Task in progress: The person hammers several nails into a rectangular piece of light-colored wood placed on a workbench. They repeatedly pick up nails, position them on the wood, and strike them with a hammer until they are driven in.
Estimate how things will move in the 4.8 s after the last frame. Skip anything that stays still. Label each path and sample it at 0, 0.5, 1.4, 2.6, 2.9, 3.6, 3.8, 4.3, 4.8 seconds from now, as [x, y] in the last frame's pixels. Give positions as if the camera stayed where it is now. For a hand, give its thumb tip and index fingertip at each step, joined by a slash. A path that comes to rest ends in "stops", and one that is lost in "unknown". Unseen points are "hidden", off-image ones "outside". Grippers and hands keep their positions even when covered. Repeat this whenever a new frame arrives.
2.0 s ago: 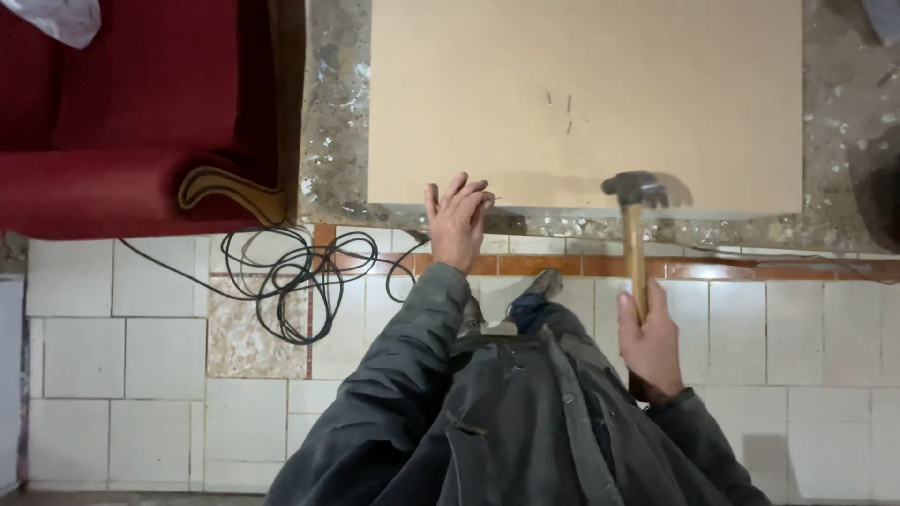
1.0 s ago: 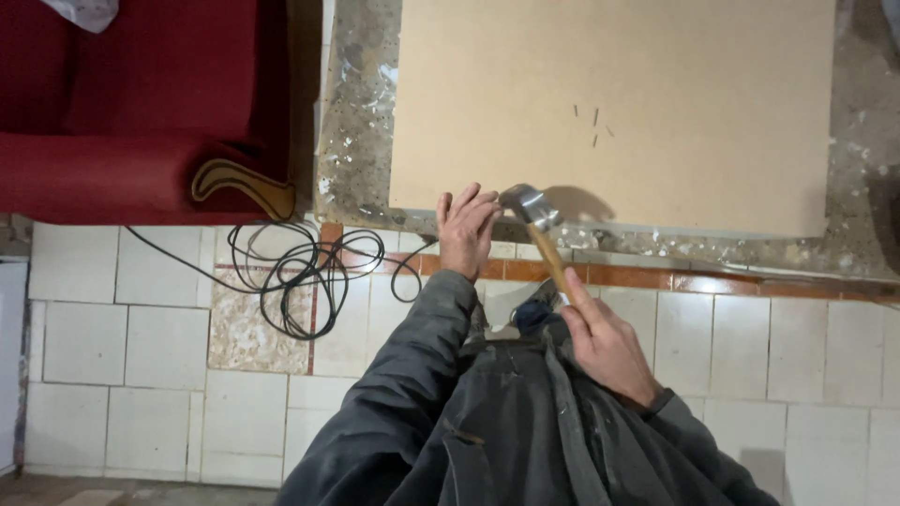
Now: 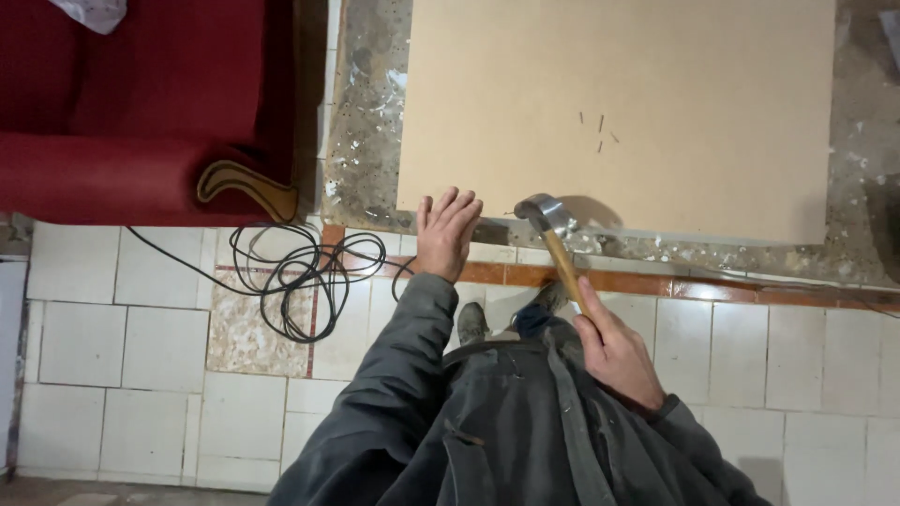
claw hammer with wooden handle: [561, 260] [549, 264] [568, 262] [706, 252] [702, 251] [701, 251] [703, 253] [701, 272] [643, 350]
small metal nail: [615, 138] [615, 138] [615, 138] [615, 138] [615, 138] [615, 138] [605, 164] [581, 227] [560, 286]
left hand: [479, 220]/[477, 203] [475, 219]/[479, 204] [476, 215]/[479, 201] [605, 136]/[604, 125] [597, 135]/[599, 129] [599, 139]/[597, 131] [597, 136]/[600, 108] [469, 249]/[469, 238] [560, 289]/[557, 285]
right hand: [579, 326]/[586, 280] [566, 324]/[571, 279] [574, 312]/[585, 275] [690, 310]/[719, 279] [689, 307]/[716, 276] [686, 303]/[712, 274] [689, 305]/[714, 274] [676, 322]/[709, 294] [643, 401]/[660, 391]

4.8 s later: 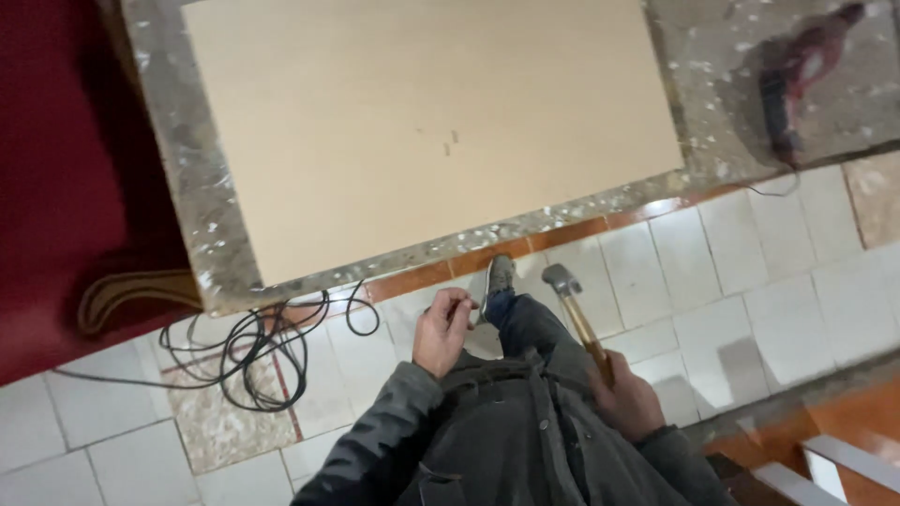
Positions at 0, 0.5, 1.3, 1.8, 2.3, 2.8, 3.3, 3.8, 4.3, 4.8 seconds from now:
claw hammer with wooden handle: [579, 320] [644, 318] [655, 253] [675, 235] [681, 224] [691, 177] outside outside outside [699, 61]
small metal nail: [465, 301] [515, 299] [568, 212] [585, 35] outside [597, 3] [594, 11] [597, 8] [592, 9] hidden
left hand: [467, 303]/[466, 299] [514, 299]/[514, 293] [574, 214]/[570, 203] [592, 37]/[585, 32] outside [592, 18]/[590, 11] [591, 19]/[589, 9] [593, 18]/[589, 10] [590, 18]/[584, 13] [598, 25]/[574, 10]
right hand: [591, 371]/[606, 354] [628, 349]/[648, 338] [656, 288]/[668, 278] [673, 267]/[690, 254] [691, 257]/[702, 240] [700, 200]/[705, 186] [712, 34]/outside [689, 36]/outside [709, 33]/outside [724, 108]/[720, 67]

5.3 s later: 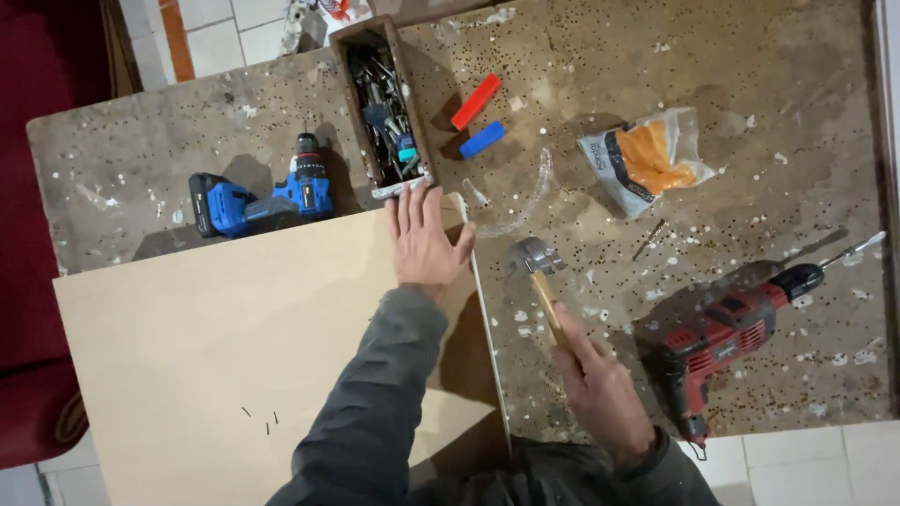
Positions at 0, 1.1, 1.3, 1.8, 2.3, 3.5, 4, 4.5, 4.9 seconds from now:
claw hammer with wooden handle: [546, 295] [461, 241] [476, 234] [481, 231] [493, 233] [534, 277] [580, 389] [518, 434] [475, 474]
left hand: [469, 224]/[433, 188] [461, 226]/[415, 185] [463, 226]/[418, 190] [464, 224]/[421, 190] [464, 223]/[417, 187] [460, 226]/[413, 188] [346, 378]/[338, 361] [274, 470]/[266, 456] [259, 456]/[251, 446]
right hand: [557, 352]/[561, 303] [483, 302]/[472, 243] [500, 289]/[496, 237] [502, 291]/[500, 239] [506, 297]/[503, 247] [545, 331]/[556, 288] [593, 444]/[605, 402] [529, 490]/[543, 454] outside/[497, 487]

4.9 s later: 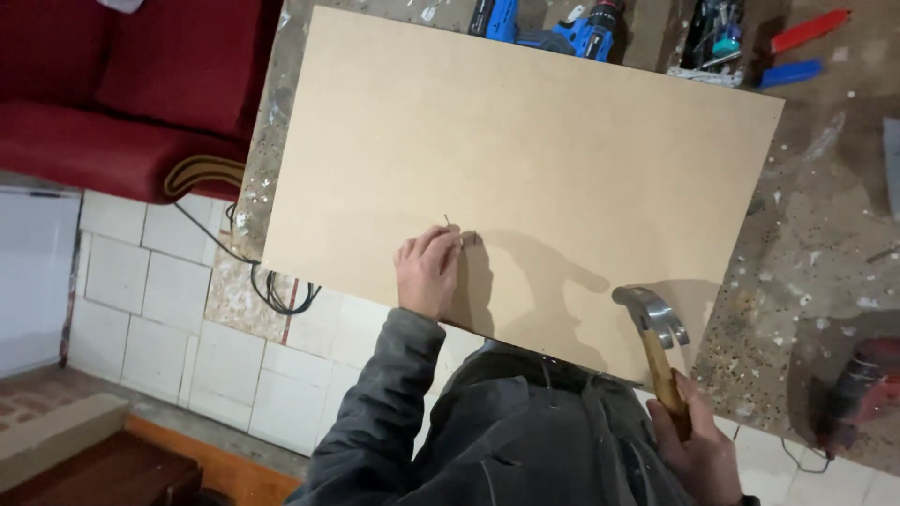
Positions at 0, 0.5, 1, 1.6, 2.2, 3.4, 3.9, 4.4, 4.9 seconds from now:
claw hammer with wooden handle: [658, 354] [624, 340] [648, 308] [742, 340] [764, 318] [682, 343] [877, 419] [781, 359] [842, 242]
small metal nail: hidden hidden hidden hidden hidden [706, 200] [741, 172] stops
left hand: [456, 247]/[455, 233] [457, 244]/[453, 233] [549, 264]/[548, 248] [708, 281]/[712, 251] [733, 279]/[743, 258] [705, 206]/[703, 200] [733, 175]/[733, 173] [737, 172]/[737, 169] [730, 176]/[732, 168]
right hand: [654, 404]/[681, 373] [622, 387]/[644, 354] [651, 354]/[677, 339] [829, 267]/[827, 257] [832, 218]/[834, 211] [707, 422]/[708, 399] [811, 462]/[834, 452] [752, 428]/[777, 425] [818, 341]/[875, 292]

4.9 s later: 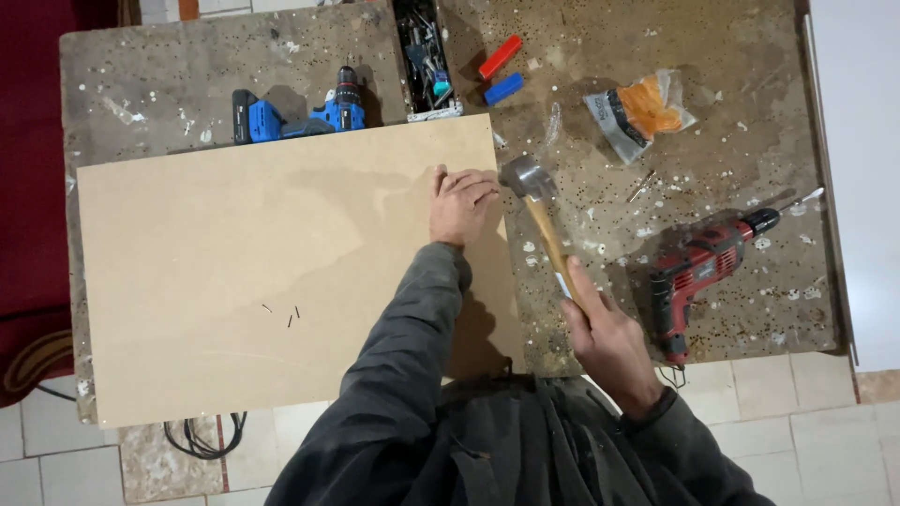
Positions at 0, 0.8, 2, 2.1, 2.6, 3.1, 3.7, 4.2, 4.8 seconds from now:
claw hammer with wooden handle: [546, 229] [540, 224] [542, 226] [551, 237] [529, 233] [556, 231] [570, 280] [555, 285] [567, 281]
orange and clear plastic nail bag: [638, 114] [638, 114] [638, 114] [638, 114] [638, 114] [638, 114] [638, 114] [587, 128] [609, 129]
left hand: [494, 195]/[493, 189] [493, 197]/[494, 192] [511, 229]/[467, 173] [512, 228]/[467, 173] [512, 230]/[466, 175] [510, 225]/[470, 172] [578, 215]/[575, 189] [586, 129]/[584, 127] [592, 129]/[589, 128]
right hand: [567, 307]/[577, 258] [563, 302]/[568, 254] [559, 300]/[566, 251] [565, 306]/[576, 267] [550, 292]/[554, 255] [568, 294]/[578, 254] [580, 322]/[592, 299] [568, 317]/[582, 294] [580, 313]/[592, 290]

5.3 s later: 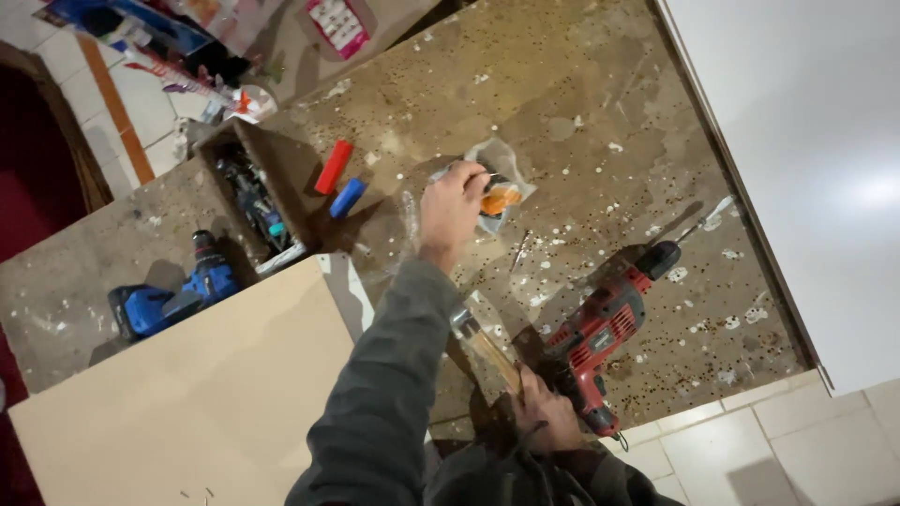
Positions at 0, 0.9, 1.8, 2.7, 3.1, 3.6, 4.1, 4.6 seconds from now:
claw hammer with wooden handle: [491, 353] [444, 402] [456, 409] [453, 448] [448, 449] [412, 456] [462, 447] [474, 437]
small metal nail: hidden [296, 416] [365, 418] [378, 386] [378, 380] [380, 384] [372, 403] [407, 353]
left hand: [485, 176]/[482, 172] [295, 420]/[295, 413] [367, 423]/[361, 405] [367, 400]/[372, 384] [373, 392]/[374, 379] [382, 385]/[361, 357] [366, 407]/[373, 397] [398, 358]/[404, 338]
right hand: [511, 392]/[525, 364] [449, 460]/[464, 430] [457, 484]/[478, 455] [449, 486]/[464, 462] [444, 487]/[459, 460] [418, 499]/[424, 453] [463, 493]/[473, 450] [475, 483]/[485, 435]

